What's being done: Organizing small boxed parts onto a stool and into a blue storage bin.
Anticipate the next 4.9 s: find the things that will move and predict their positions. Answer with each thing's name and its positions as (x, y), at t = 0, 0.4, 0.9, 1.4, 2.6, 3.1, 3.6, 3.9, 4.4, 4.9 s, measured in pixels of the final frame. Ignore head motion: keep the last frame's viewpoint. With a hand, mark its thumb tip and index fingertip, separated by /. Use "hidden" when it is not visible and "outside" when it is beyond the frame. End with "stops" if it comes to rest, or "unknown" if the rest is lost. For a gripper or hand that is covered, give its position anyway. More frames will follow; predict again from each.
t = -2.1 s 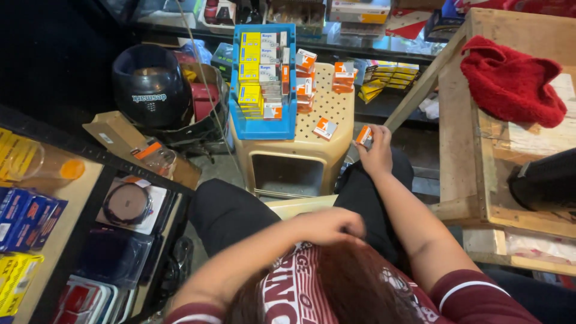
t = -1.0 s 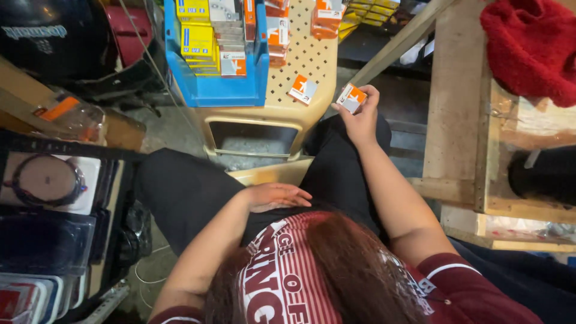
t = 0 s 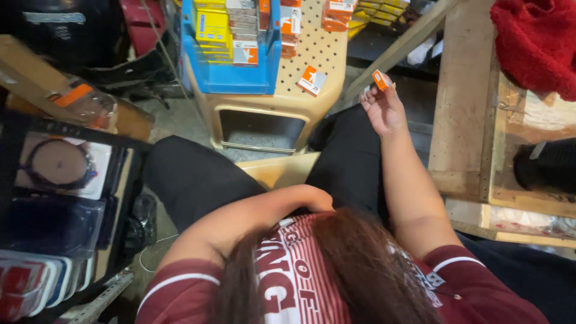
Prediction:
small orange and white box: (381, 81) (377, 81) (377, 82) (357, 88) (250, 48) (251, 51) (255, 45) stops
small orange and white box: (312, 80) (312, 80) (312, 80) (312, 80) (312, 80) (312, 80) (312, 80) (312, 80) (312, 80) (329, 80)
left hand: (336, 219)/(323, 215) (334, 208)/(331, 203) (297, 172)/(293, 172) (280, 142)/(277, 145) stops
right hand: (391, 85)/(385, 78) (384, 81)/(384, 76) (375, 85)/(385, 69) (365, 85)/(346, 63) (245, 53)/(245, 53) (253, 58)/(253, 61) (245, 61)/(247, 53) (346, 56)/(342, 46) (340, 76)/(332, 88) (322, 90)/(341, 78)

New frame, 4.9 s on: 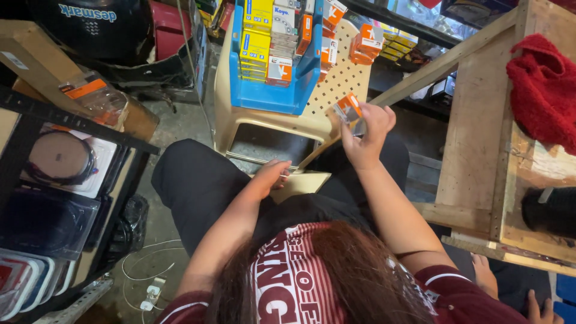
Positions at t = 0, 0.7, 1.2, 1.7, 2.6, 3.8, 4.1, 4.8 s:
small orange and white box: (348, 110) (344, 107) (337, 110) (318, 114) (275, 73) (275, 67) (275, 67) hidden
small orange and white box: (328, 51) (328, 51) (328, 51) (328, 51) hidden (349, 72) (335, 70) (277, 64)
right hand: (339, 118)/(361, 110) (330, 123)/(356, 95) (333, 136)/(345, 93) (325, 136)/(325, 98) (270, 88)/(280, 65) (334, 83)/(361, 59) (322, 80)/(340, 46) (294, 85)/(270, 49)

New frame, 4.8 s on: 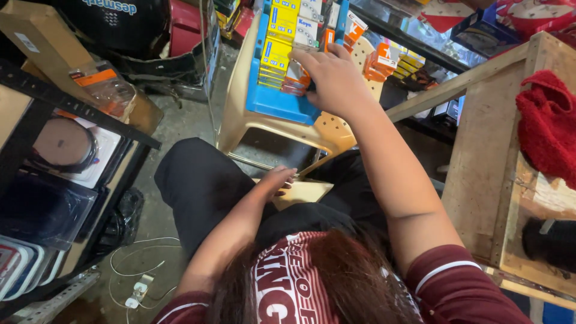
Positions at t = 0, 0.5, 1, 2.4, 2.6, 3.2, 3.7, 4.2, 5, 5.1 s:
small orange and white box: hidden hidden (348, 71) (301, 65) stops
small orange and white box: (355, 27) (355, 27) (355, 27) (355, 27) (355, 27) (355, 27) (365, 28) (368, 39) (350, 63) (355, 64)
right hand: (313, 91)/(295, 54) (294, 90)/(295, 51) (340, 90)/(352, 60) (307, 85)/(300, 70) (305, 73)/(302, 66) (367, 22)/outside (356, 49)/(411, 2) (353, 61)/(414, 16) (398, 67)/(357, 46) (402, 64)/(359, 49)

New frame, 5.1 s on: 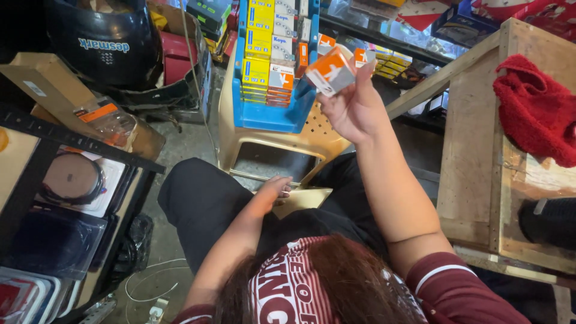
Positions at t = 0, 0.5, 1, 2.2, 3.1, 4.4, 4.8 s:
small orange and white box: (330, 73) (346, 87) (335, 78) (282, 72) (279, 72) (281, 73) (281, 68)
right hand: (374, 68)/(333, 59) (344, 80)/(340, 84) (337, 85)/(335, 78) (288, 89)/(288, 83) (275, 97)/(280, 63) (287, 86)/(285, 74) (284, 81)/(283, 73)

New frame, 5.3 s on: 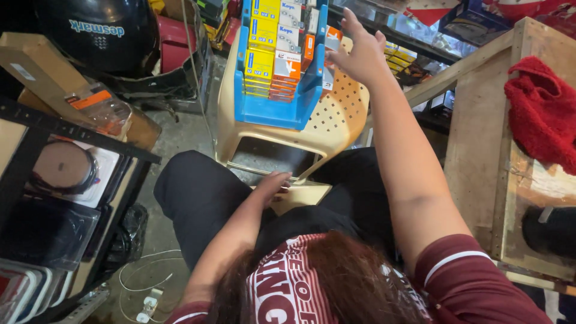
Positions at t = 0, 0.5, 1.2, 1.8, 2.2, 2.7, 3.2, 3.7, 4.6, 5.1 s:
small orange and white box: (333, 39) (345, 42) (307, 78) hidden hidden hidden (299, 85) stops
small orange and white box: hidden hidden (335, 39) (335, 39) (335, 39) (335, 39) (335, 39) (348, 38) (353, 68) (341, 63)
right hand: (332, 56)/(348, 9) (333, 56)/(372, 16) (307, 97)/(306, 64) (303, 73)/(307, 68) (298, 92)/(309, 77) (291, 82)/(306, 76) (327, 58)/(342, 17) (337, 54)/(379, 8) (364, 58)/(346, 45) (329, 73)/(344, 43)

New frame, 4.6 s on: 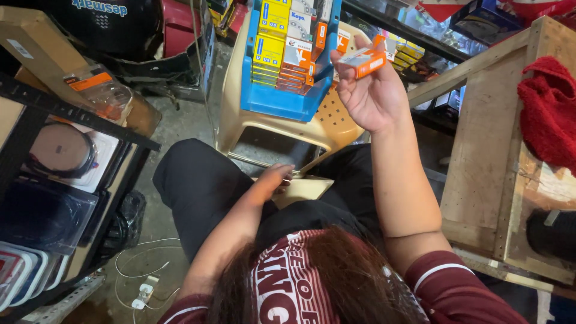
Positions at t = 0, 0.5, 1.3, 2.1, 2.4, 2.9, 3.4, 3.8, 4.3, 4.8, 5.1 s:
small orange and white box: (364, 61) (351, 56) (315, 65) stops
small orange and white box: (343, 40) (343, 40) (343, 40) (343, 40) (343, 40) (343, 40) (339, 44) (344, 28) (375, 62) (373, 107) (371, 111)
right hand: (376, 51)/(358, 37) (338, 66)/(356, 35) (313, 63)/(316, 62) (309, 78)/(324, 65) (312, 75)/(317, 70) (347, 51)/(350, 31) (334, 55)/(336, 26) (347, 50)/(360, 6) (369, 89)/(376, 49) (394, 101)/(376, 84) (397, 104)/(376, 91)

